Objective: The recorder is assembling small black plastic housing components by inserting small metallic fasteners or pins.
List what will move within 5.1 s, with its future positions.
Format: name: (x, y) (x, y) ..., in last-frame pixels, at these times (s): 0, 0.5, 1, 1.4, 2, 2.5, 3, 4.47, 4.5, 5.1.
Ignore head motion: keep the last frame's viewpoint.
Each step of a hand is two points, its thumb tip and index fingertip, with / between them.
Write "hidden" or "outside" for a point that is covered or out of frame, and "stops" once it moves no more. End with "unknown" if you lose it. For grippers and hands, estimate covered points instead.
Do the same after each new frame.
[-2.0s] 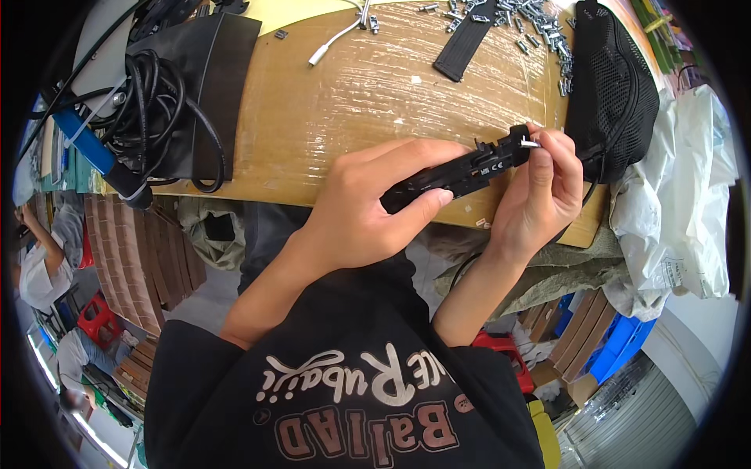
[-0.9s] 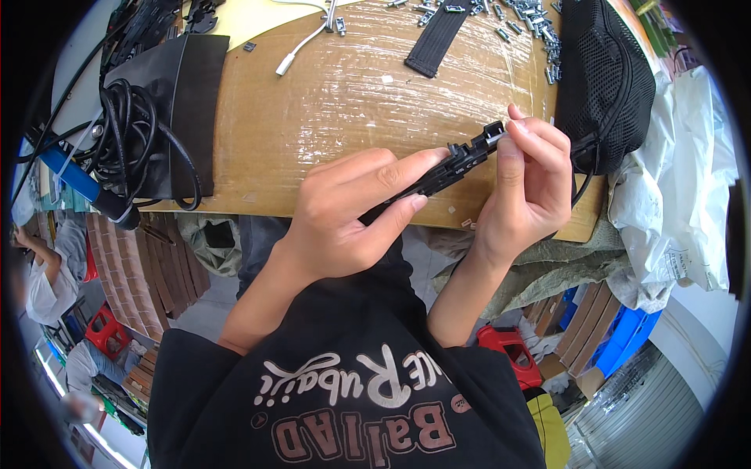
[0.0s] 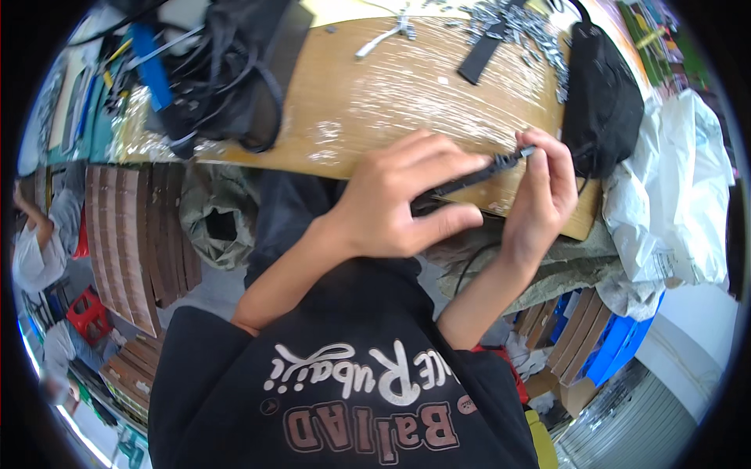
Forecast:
black plastic housing: (460, 183) (264, 293) (249, 251) (249, 252) (242, 248) (251, 245) (246, 246) (550, 313) (554, 309) hidden
small silver pin: (526, 152) (294, 242) hidden hidden hidden hidden hidden hidden hidden hidden
left hand: (471, 216)/(478, 163) (267, 256)/(310, 251) (242, 224)/(241, 207) (244, 225)/(240, 208) (242, 220)/(236, 202) unknown
right hand: (538, 150)/(529, 138) (303, 231)/(296, 229) (260, 260)/(267, 228) (261, 272)/(269, 229) unknown

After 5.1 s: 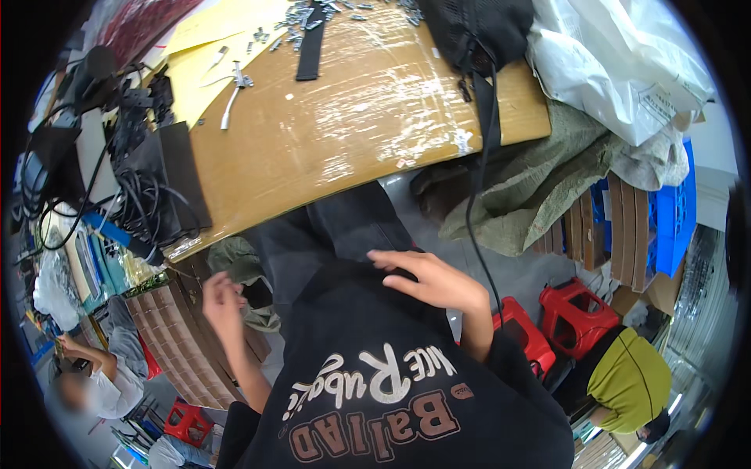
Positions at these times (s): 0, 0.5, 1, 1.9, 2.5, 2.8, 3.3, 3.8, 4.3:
black plastic housing: hidden hidden hidden (219, 280) (298, 153) (306, 182) (313, 197) (303, 200) (301, 206)
small silver pin: hidden hidden (366, 62) (364, 78) (362, 93) (353, 107) (337, 133) (332, 140) (323, 144)
left hand: (225, 281)/(224, 273) (102, 188)/(90, 175) (108, 214)/(96, 197) (225, 288)/(195, 238) (309, 145)/(284, 106) (303, 163)/(313, 109) (304, 172)/(334, 136) (294, 172)/(323, 138) (293, 183)/(325, 148)
right hand: (390, 283)/(377, 256) (348, 28)/(350, 24) (371, 64)/(374, 58) (359, 82)/(370, 65) (363, 100)/(358, 85) (361, 110)/(355, 88) (346, 130)/(339, 92) (341, 136)/(333, 89) (339, 138)/(327, 101)

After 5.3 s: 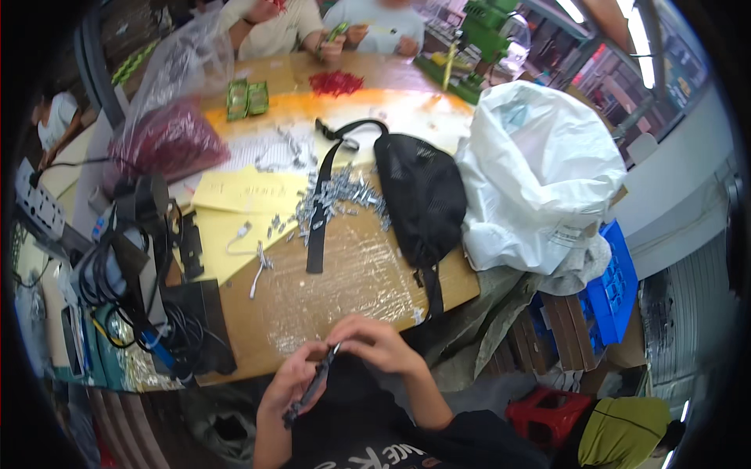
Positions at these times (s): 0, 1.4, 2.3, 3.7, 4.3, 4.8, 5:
black plastic housing: (311, 386) (260, 426) (259, 424) (371, 346) (504, 312) hidden hidden
left hand: (307, 366)/(326, 347) (244, 416)/(239, 400) (243, 414)/(238, 398) (265, 392)/(273, 388) (294, 375)/(300, 374) (278, 384)/(283, 382) (280, 389)/(286, 387)
right hand: (344, 348)/(336, 343) (266, 428)/(249, 404) (265, 428)/(249, 400) (373, 352)/(387, 332) (501, 321)/(518, 314) (445, 370)/(453, 364) (436, 362)/(437, 353)

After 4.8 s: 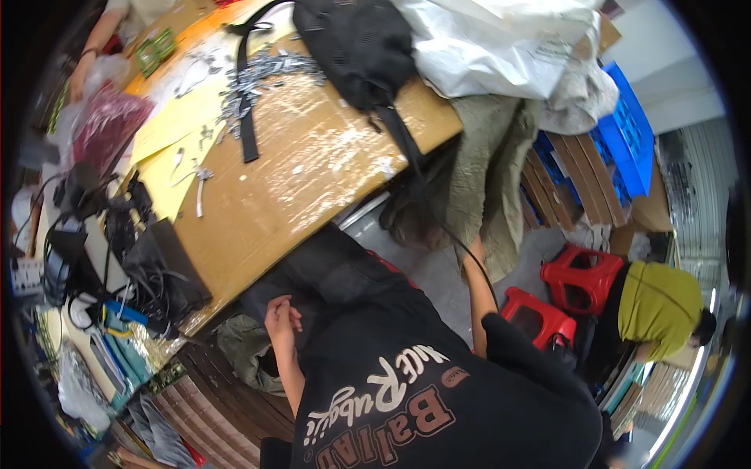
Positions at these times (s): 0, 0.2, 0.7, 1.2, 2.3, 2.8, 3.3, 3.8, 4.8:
black plastic housing: hidden hidden hidden hidden (83, 360) (198, 262) (242, 179) (238, 192) (260, 191)
left hand: (284, 301)/(289, 297) (285, 305)/(292, 301) (164, 368)/(166, 353) (106, 264)/(95, 267) (92, 371)/(91, 369) (226, 278)/(200, 253) (249, 190)/(209, 160) (221, 194)/(228, 165) (265, 195)/(271, 178)
right hand: (464, 236)/(472, 228) (443, 228)/(442, 217) (287, 69)/(283, 43) (284, 80)/(279, 79) (260, 91)/(262, 87) (247, 105)/(251, 101) (250, 89)/(244, 84) (223, 144)/(217, 140) (235, 149)/(232, 142)

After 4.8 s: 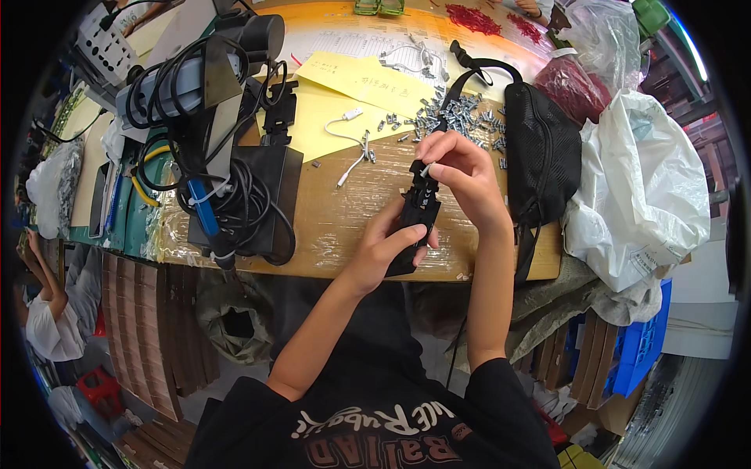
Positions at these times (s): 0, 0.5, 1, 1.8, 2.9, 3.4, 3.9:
black plastic housing: (414, 218) (416, 219) (387, 256) (297, 365) (277, 333) stops
small silver pin: (425, 171) (425, 169) (432, 205) hidden hidden hidden hidden
left hand: (421, 227)/(428, 214) (428, 225)/(427, 221) (387, 205)/(425, 219) (292, 340)/(300, 322) (261, 304)/(254, 285) stops
right hand: (433, 173)/(433, 164) (428, 172)/(429, 160) (437, 208)/(430, 203) (303, 325)/(298, 314) (300, 354)/(282, 336) (296, 352)/(283, 336) (293, 349)/(279, 333)

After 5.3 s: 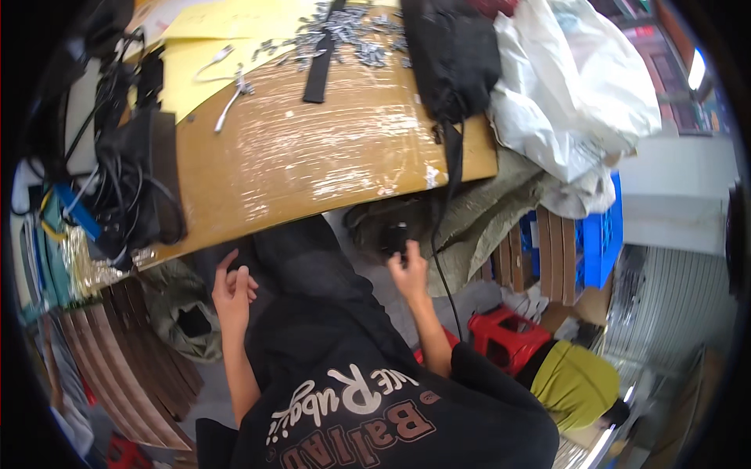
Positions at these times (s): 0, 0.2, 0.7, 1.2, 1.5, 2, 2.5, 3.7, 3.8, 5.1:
black plastic housing: (395, 239) (474, 252) hidden hidden hidden hidden hidden hidden hidden hidden
left hand: (241, 267)/(238, 253) (250, 258)/(248, 246) (245, 262)/(245, 257) (242, 253)/(244, 249) (210, 273)/(215, 269) (32, 274)/(28, 276) (71, 184)/(60, 173) (103, 93)/(84, 104) (84, 109)/(71, 125) (230, 210)/(230, 206)
right hand: (396, 254)/(403, 243) (469, 259)/(478, 254) (463, 238)/(474, 233) (358, 193)/(357, 178) (317, 27)/outside (305, 32)/(311, 20) (342, 15)/(341, 15) (334, 16)/(340, 10) (314, 11)/(321, 4) (349, 114)/(352, 93)

